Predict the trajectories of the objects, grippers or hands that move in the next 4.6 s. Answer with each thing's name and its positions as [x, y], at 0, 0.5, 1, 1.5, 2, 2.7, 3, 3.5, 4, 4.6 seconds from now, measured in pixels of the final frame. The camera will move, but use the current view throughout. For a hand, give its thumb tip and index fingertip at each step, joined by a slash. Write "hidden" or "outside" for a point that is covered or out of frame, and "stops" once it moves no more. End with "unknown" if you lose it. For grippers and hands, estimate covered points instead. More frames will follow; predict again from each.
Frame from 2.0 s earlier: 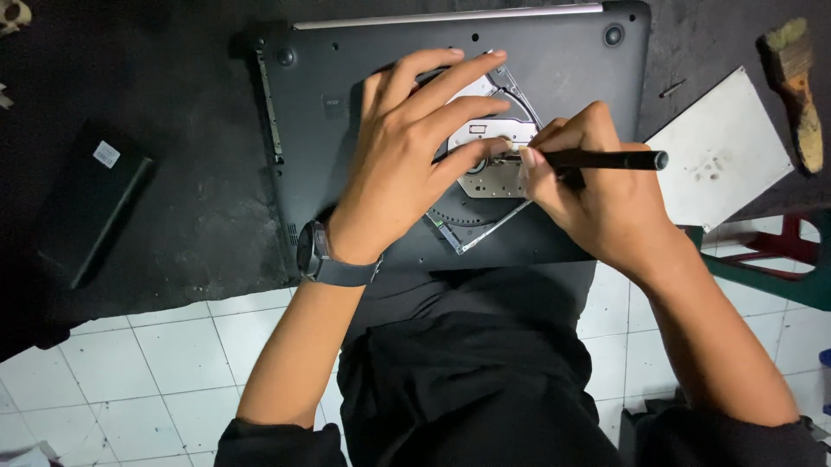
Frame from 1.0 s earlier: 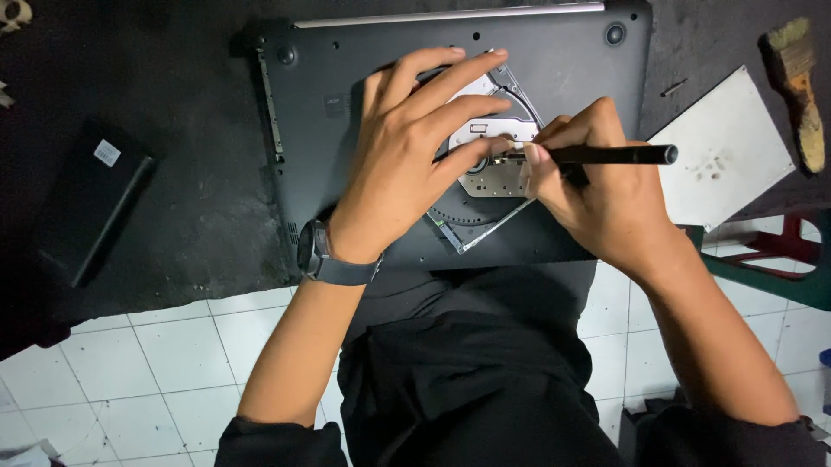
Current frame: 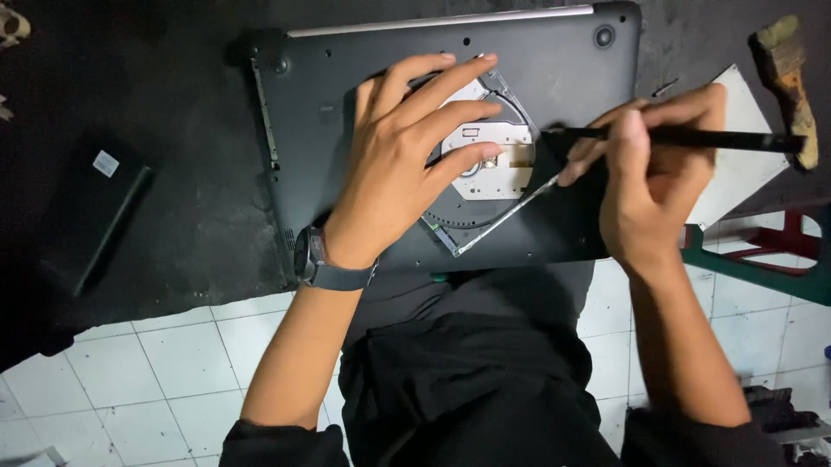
laptop optical disc drive tray: [467, 158] [475, 156] [478, 153] [479, 157] [483, 175] [503, 150] [542, 190] [541, 218] [540, 176] [528, 149]
black pen-shaped precision tool: [673, 136] [694, 129] [676, 128] [654, 135] [654, 147] [746, 167] [762, 158] [806, 166] [710, 170] [641, 125]
left hand: [500, 145]/[497, 115] [496, 150]/[507, 110] [501, 136]/[506, 110] [497, 145]/[511, 105] [498, 206]/[512, 111] [460, 233]/[470, 171] [482, 257]/[505, 214] [474, 288]/[490, 253] [527, 248]/[511, 137] [511, 231]/[511, 131]
right hand: [632, 109]/[651, 124] [643, 104]/[656, 113] [633, 104]/[644, 118] [614, 116]/[625, 124] [621, 117]/[627, 117] [735, 130]/[726, 131] [756, 126]/[746, 131] [817, 142]/[790, 140] [684, 145]/[677, 150] [593, 114]/[572, 136]

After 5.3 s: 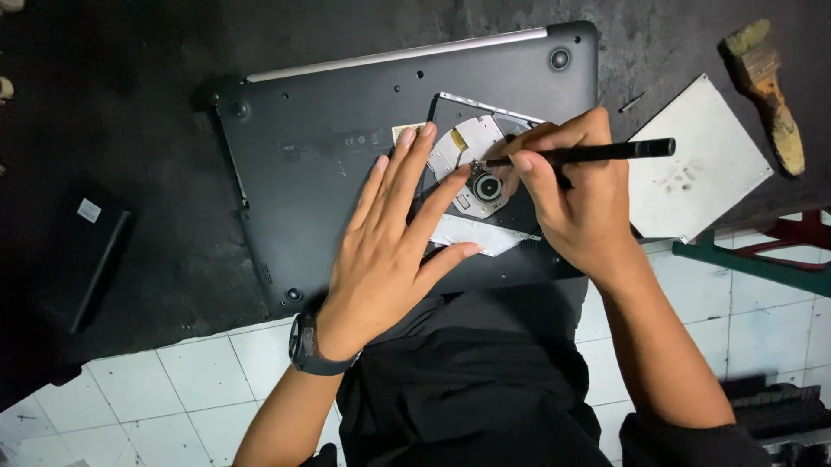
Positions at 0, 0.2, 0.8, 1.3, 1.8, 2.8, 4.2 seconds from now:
laptop optical disc drive tray: [488, 175] [488, 176] [491, 177] [499, 197] stops
black pen-shaped precision tool: [578, 154] [575, 160] [586, 155] [618, 136] [609, 130] [595, 177] [600, 174]
left hand: [481, 243]/[469, 170] [482, 244]/[469, 169] [482, 237]/[478, 163] [496, 278]/[482, 189] [482, 250]/[495, 185] [487, 245]/[460, 198] [486, 246]/[474, 191]
right hand: [522, 150]/[539, 151] [523, 152]/[534, 155] [534, 147]/[554, 156] [586, 126]/[589, 124] [573, 123]/[572, 125] [545, 168]/[561, 178] [548, 166]/[561, 173]

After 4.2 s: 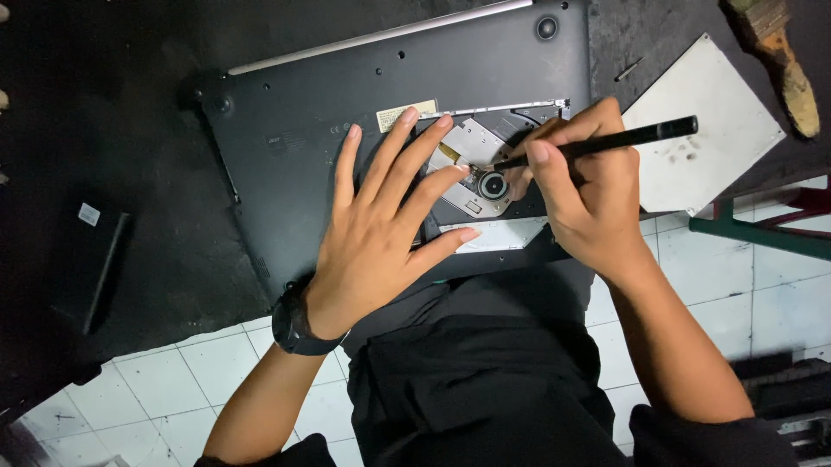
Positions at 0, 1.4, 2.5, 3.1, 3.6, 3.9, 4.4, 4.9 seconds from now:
black pen-shaped precision tool: [591, 145] [610, 207] [540, 261] [543, 260] stops
left hand: [479, 228]/[464, 172] [476, 219]/[445, 135] stops
right hand: [536, 141]/[551, 148] [565, 186]/[585, 173] [509, 241]/[534, 231] [514, 237]/[534, 233] stops

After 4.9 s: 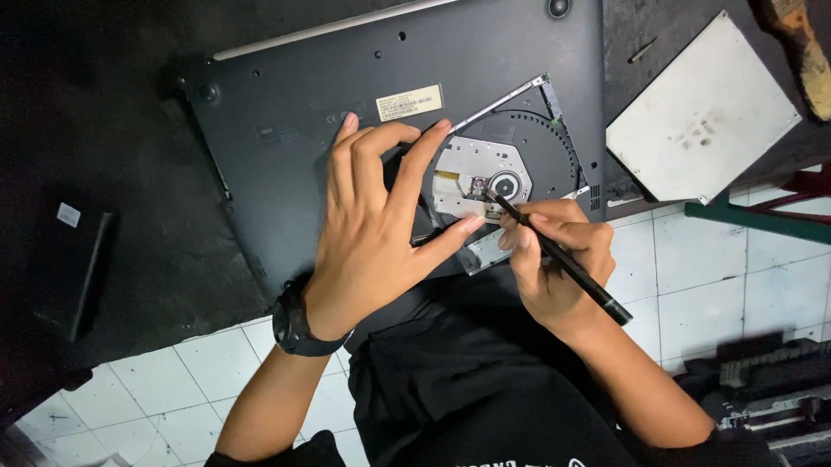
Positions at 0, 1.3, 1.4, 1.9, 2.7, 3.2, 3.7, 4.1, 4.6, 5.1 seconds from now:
black pen-shaped precision tool: [558, 254] [561, 254] [561, 254] [560, 254] [561, 254] [553, 253] [559, 251] [559, 250] [581, 207] [581, 132]
right hand: [526, 231]/[548, 227] [526, 227]/[550, 230] [527, 228]/[550, 229] [525, 229]/[548, 229] [524, 229]/[549, 229] [518, 230]/[541, 227] [524, 227]/[546, 227] [524, 228]/[547, 227] [531, 192]/[546, 189] [519, 144]/[534, 160]

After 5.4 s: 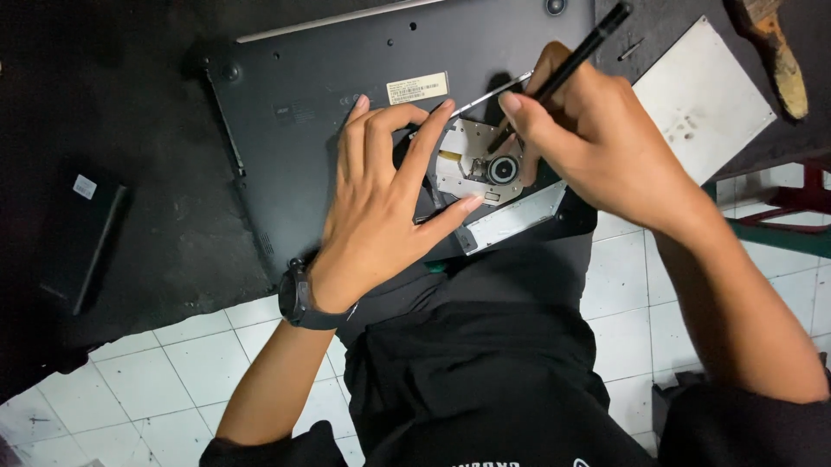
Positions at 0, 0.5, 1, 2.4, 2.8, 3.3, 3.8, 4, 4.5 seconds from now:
black pen-shaped precision tool: [558, 78] [571, 117] [584, 168] [566, 203] [567, 204] [593, 182] [604, 165] [606, 159] [603, 156]
left hand: [478, 191]/[449, 103] [475, 188]/[470, 159] [477, 185]/[466, 160] [473, 185]/[464, 160] [473, 184]/[464, 158] [474, 185]/[473, 160] [474, 183]/[474, 150] [476, 186]/[477, 154] [480, 197]/[478, 131]
right hand: [505, 102]/[532, 119] [516, 132]/[523, 194] [528, 160]/[552, 159] [513, 178]/[516, 182] [514, 177]/[521, 186] [547, 162]/[573, 159] [563, 146]/[586, 154] [563, 141]/[584, 146] [560, 140]/[573, 147]

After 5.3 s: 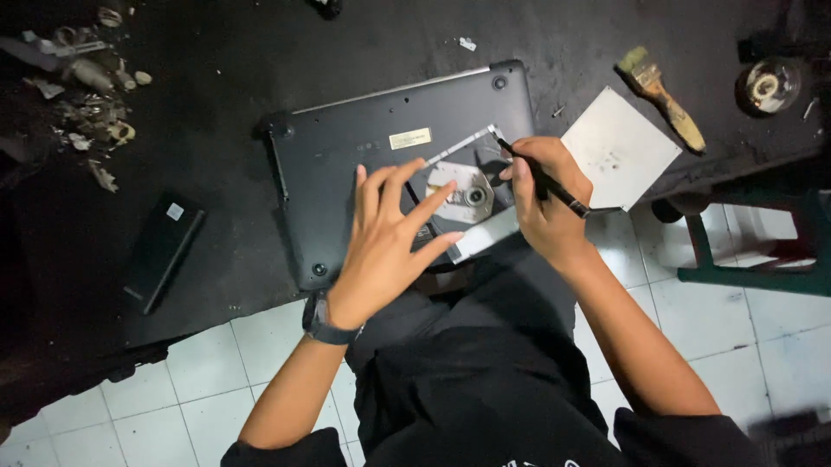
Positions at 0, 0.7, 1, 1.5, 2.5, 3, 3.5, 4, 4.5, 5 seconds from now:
laptop optical disc drive tray: [469, 193] [455, 184] [431, 191] [435, 192] [433, 188] stops
black pen-shaped precision tool: [543, 178] [558, 163] [511, 162] [509, 163] [511, 161] [506, 175] [501, 178] [503, 177] [500, 187] [497, 187]
left hand: [458, 237]/[453, 184] [472, 244]/[420, 170] [460, 261]/[397, 192] [437, 229]/[404, 157] [431, 223]/[425, 174] [432, 185]/[427, 178] [432, 184]/[428, 182] [426, 176]/[428, 176] stops
right hand: [522, 160]/[519, 153] [542, 147]/[529, 133] [494, 151]/[479, 146] [473, 164]/[474, 165] [476, 162]/[484, 165] [468, 174]/[474, 179] [467, 179]/[478, 177] [467, 177]/[477, 178] [465, 185]/[476, 175] [463, 185]/[472, 175]

